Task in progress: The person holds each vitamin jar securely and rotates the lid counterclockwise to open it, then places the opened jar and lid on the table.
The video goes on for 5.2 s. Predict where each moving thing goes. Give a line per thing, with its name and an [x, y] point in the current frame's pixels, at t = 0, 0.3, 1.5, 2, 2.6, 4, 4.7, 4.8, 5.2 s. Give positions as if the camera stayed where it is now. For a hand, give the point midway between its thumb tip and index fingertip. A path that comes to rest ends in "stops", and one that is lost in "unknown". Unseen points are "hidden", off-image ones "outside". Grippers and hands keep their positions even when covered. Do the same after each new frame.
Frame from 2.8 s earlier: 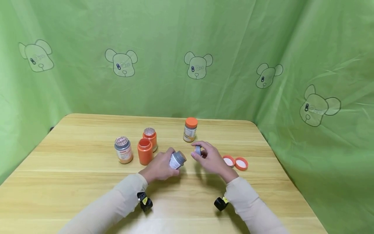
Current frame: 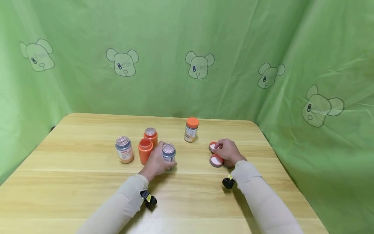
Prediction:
gray vitamin jar with foil seal: [169, 156] [169, 155] [169, 156] [171, 149] [170, 143] stops
gray vitamin jar with white label: [191, 133] [191, 133] [191, 133] [191, 133] [191, 133] [191, 133] [190, 134] [190, 135] [194, 144]
orange lid: [192, 122] [192, 122] [192, 122] [192, 122] [192, 122] [192, 122] [194, 125] [194, 126] [197, 133]
left hand: [182, 154] [182, 154] [181, 153] [183, 147] [181, 142] [190, 138] [186, 180] [188, 177] [192, 157]
right hand: [222, 149] [223, 145] [223, 147] [223, 147] [223, 147] [207, 127] [202, 128] stops

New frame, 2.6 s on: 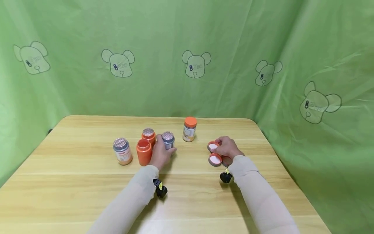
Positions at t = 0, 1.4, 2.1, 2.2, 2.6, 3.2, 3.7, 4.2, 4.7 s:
gray vitamin jar with white label: [189, 133] [189, 133] [188, 134] [188, 134] [192, 144] [186, 156] [183, 157] stops
orange lid: [191, 122] [191, 122] [192, 125] [192, 125] [195, 133] [193, 149] [191, 150] [189, 151] [188, 152]
left hand: [179, 141] [188, 138] [185, 180] [187, 177] [191, 157] [196, 158] [195, 156] [194, 159] [194, 161]
right hand: [222, 146] [205, 126] [200, 127] [200, 127] [201, 129] [198, 146] [194, 147] stops

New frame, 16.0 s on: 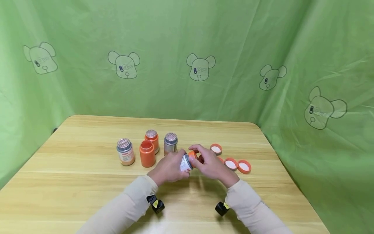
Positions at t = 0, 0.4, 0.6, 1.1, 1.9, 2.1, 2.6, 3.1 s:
gray vitamin jar with white label: [185, 163] [186, 163] [185, 163] [185, 162] [174, 160] [171, 160] [167, 160] [168, 159]
orange lid: [193, 156] [193, 156] [193, 156] [195, 157] [221, 146] [224, 147] [227, 148] [228, 150]
left hand: [197, 165] [197, 165] [197, 165] [196, 165] [186, 160] [185, 160] [181, 156] [180, 153]
right hand: [198, 153] [198, 151] [197, 153] [199, 155] [224, 144] [229, 145] [235, 150] [236, 153]

